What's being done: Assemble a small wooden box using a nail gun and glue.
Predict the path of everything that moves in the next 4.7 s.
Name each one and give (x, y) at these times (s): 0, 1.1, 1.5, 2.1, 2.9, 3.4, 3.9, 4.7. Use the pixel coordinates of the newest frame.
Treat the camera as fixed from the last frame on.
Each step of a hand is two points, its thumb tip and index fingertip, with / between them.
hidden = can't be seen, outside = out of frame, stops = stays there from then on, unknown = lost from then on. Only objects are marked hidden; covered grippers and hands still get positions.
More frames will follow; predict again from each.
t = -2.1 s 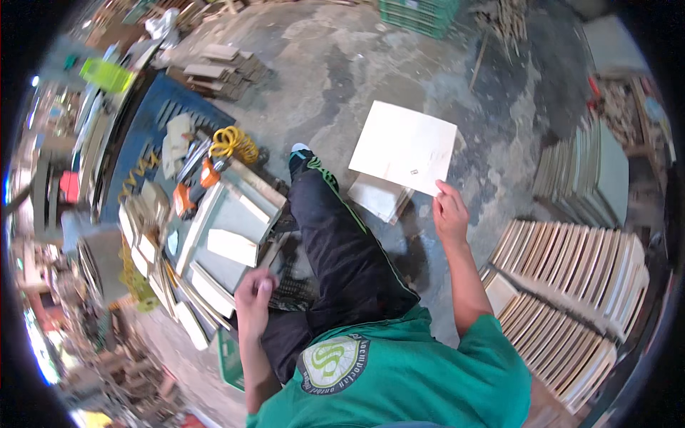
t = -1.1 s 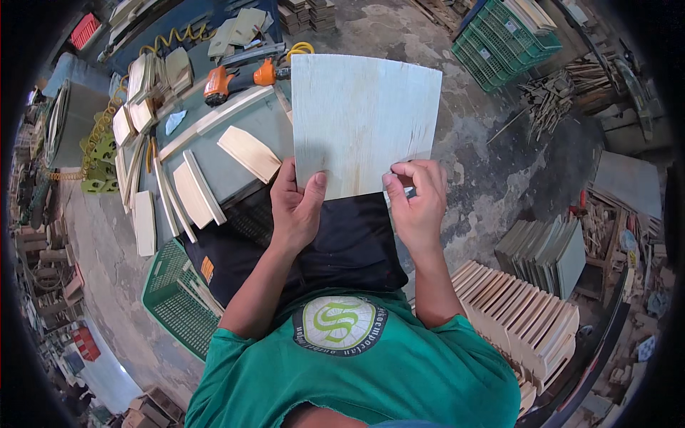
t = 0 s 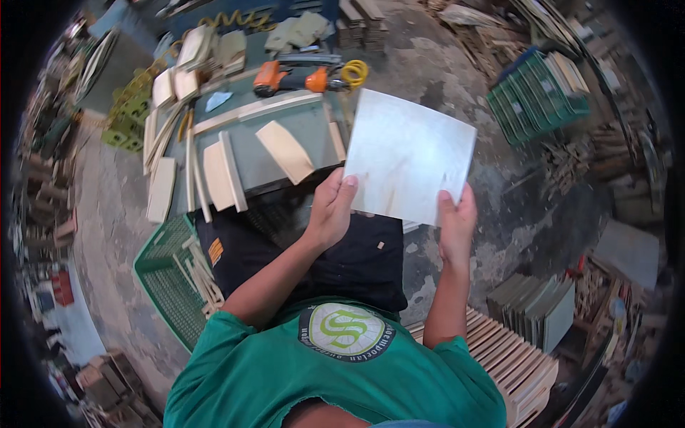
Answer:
square plywood panel: (409, 157) (368, 170) (336, 179) (341, 184) (339, 182) (291, 209) (239, 221) (251, 209)
curved wooden side piece: (218, 177) (221, 170) (231, 199) (252, 203) (261, 203) (228, 222) (190, 250) (200, 233)
curved wooden side piece: (285, 152) (285, 152) (285, 152) (285, 152) (285, 152) (285, 152) (291, 149) (312, 187)
left hand: (351, 172)/(365, 174) (222, 167)/(210, 169) (228, 195)/(250, 177) (231, 186)/(264, 174) (246, 184)/(270, 175) (210, 209)/(231, 197) (175, 239)/(194, 227) (186, 220)/(201, 212)
right hand: (442, 190)/(448, 173) (405, 196)/(407, 180) (383, 196)/(382, 180) (386, 196)/(386, 181) (382, 202)/(385, 185) (340, 206)/(333, 198) (290, 155)/(294, 138) (308, 194)/(303, 165)

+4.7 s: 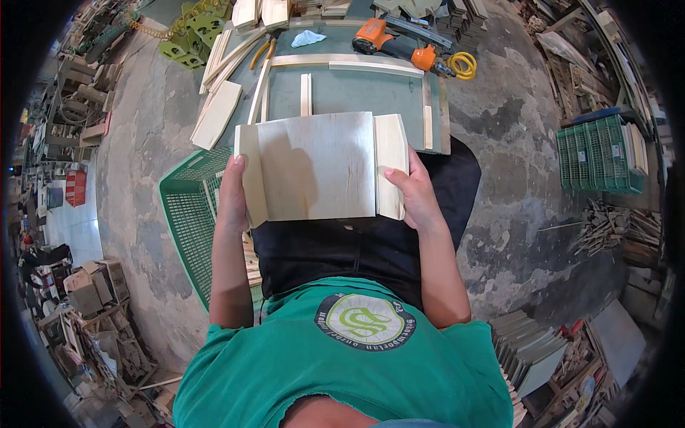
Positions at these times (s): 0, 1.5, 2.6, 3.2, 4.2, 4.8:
square plywood panel: (317, 166) (377, 133) (372, 108) (375, 106) stops
curved wooden side piece: (250, 174) (324, 124) (328, 98) stops
curved wooden side piece: (392, 165) (434, 134) (424, 105) stops
short grooved wooden strip: (306, 96) (306, 96) (306, 96) (306, 96) (306, 96) (306, 113)
left hand: (238, 156)/(255, 150) (329, 113)/(333, 113) (331, 87)/(324, 90) (332, 81)/(328, 83) (330, 80)/(317, 83) (296, 108)/(277, 94)
right hand: (385, 171)/(386, 138) (426, 141)/(426, 129) (380, 134)/(391, 107) (371, 151)/(378, 127) (370, 148)/(377, 124) (333, 173)/(338, 146)

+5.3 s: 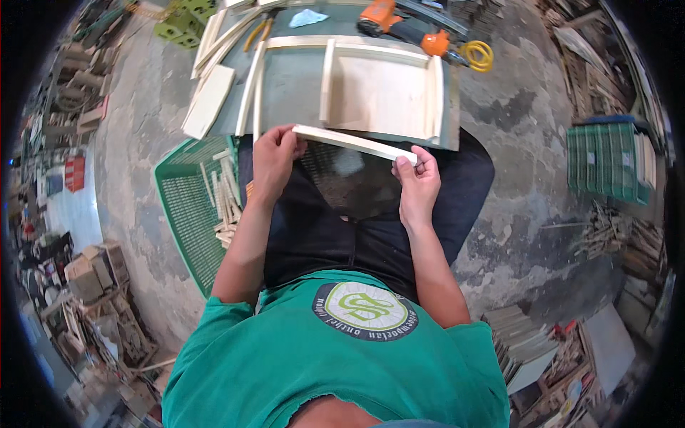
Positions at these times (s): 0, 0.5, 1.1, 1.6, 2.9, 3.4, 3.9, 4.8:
short grooved wooden strip: (354, 143) (377, 137) (376, 132) (358, 130) (362, 126) (387, 127) (430, 132) (407, 132)
left hand: (292, 130)/(296, 127) (313, 136)/(316, 141) (322, 139)/(319, 134) (323, 136)/(321, 130) (327, 137)/(325, 131) (317, 135)/(313, 131) (317, 139)/(309, 135) (402, 143)/(407, 128)
right hand: (398, 157)/(406, 150) (417, 141)/(424, 147) (424, 139)/(427, 150) (351, 113)/(359, 110) (330, 109)/(341, 96) (423, 150)/(439, 129) (420, 148)/(435, 131) (419, 147)/(427, 141)

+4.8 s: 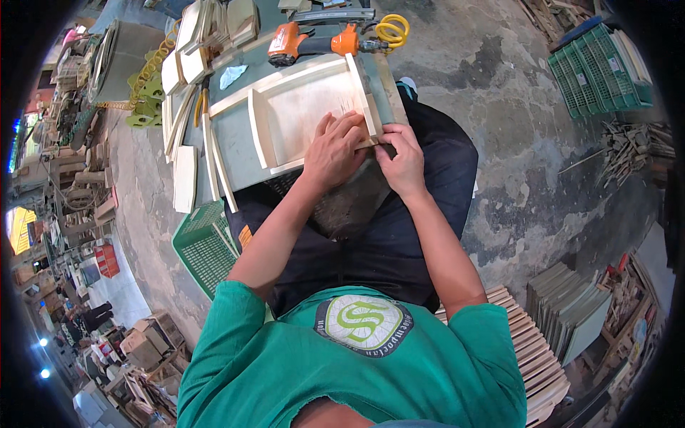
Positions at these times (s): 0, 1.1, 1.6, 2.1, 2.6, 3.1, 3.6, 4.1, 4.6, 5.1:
orange pneumatic nail gun: (314, 42) (314, 42) (314, 42) (314, 42) (316, 26) (449, 143) (417, 179) stops
left hand: (361, 151)/(359, 135) (364, 145)/(363, 116) (363, 148)/(363, 104) (365, 148)/(366, 105) (367, 155)/(371, 113) (364, 145)/(367, 103) stops
right hand: (378, 149)/(382, 140) (382, 150)/(379, 135) (379, 153)/(377, 135) (350, 55)/(351, 38) (331, 41)/(324, 18) (456, 169)/(445, 124) (429, 194)/(410, 173) (426, 186)/(410, 171) stops

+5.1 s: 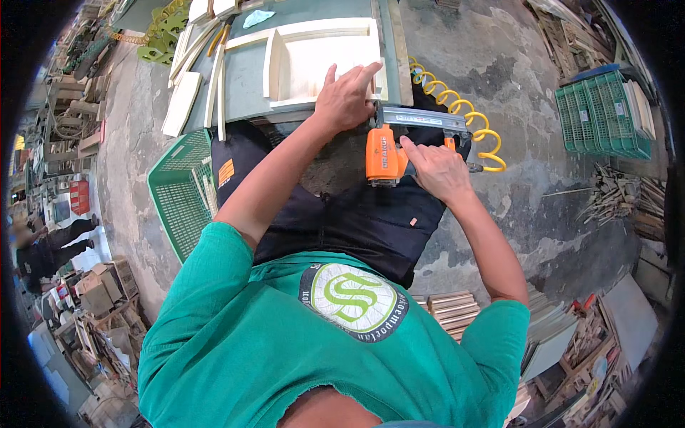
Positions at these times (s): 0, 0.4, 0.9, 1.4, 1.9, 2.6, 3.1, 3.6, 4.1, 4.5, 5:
short grooved wooden strip: (305, 101) (306, 101) (305, 101) (312, 103) (326, 101) (310, 105) (320, 103) stops
orange pneumatic nail gun: (410, 144) (410, 144) (409, 145) (419, 81) outside (334, 2) stops
left hand: (366, 99)/(377, 63) (367, 100)/(377, 63) (367, 100)/(377, 64) (379, 104)/(379, 70) (298, 127)/(294, 126) (289, 121)/(284, 114) (289, 120)/(285, 112) (288, 120)/(284, 112) (287, 117)/(285, 112) (286, 117)/(284, 111) (284, 116)/(275, 78)
right hand: (415, 157)/(406, 140) (419, 160)/(404, 138) (415, 157)/(405, 140) (424, 111)/(412, 64) (342, 17)/outside (296, 88)/(305, 91) (292, 98)/(299, 99) (289, 98)/(296, 99) stops

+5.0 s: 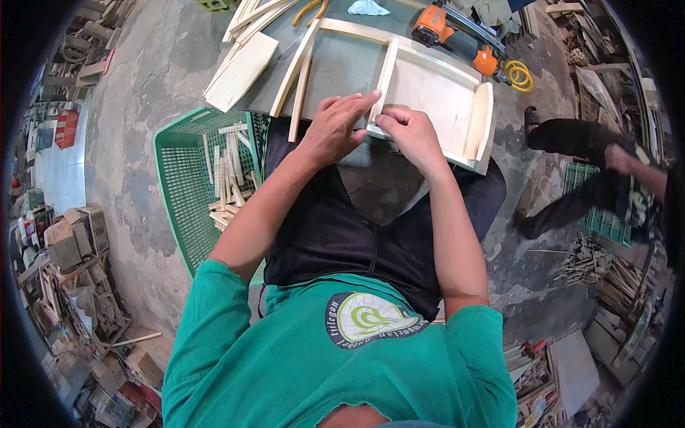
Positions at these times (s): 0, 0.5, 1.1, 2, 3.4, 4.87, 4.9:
orange pneumatic nail gun: (458, 39) (458, 39) (454, 34) (405, 193) (392, 185) (459, 47) (456, 44)
left hand: (362, 132)/(378, 93) (360, 133)/(383, 99) (359, 135)/(382, 102) (364, 126)/(385, 94) (363, 127)/(384, 92) (399, 70)/(382, 59) (398, 69)/(382, 60)
right hand: (379, 119)/(378, 117) (418, 80)/(420, 74) (457, 56)/(454, 27) (411, 222)/(409, 183) (399, 199)/(388, 174) (465, 67)/(459, 37) (461, 63)/(454, 35)

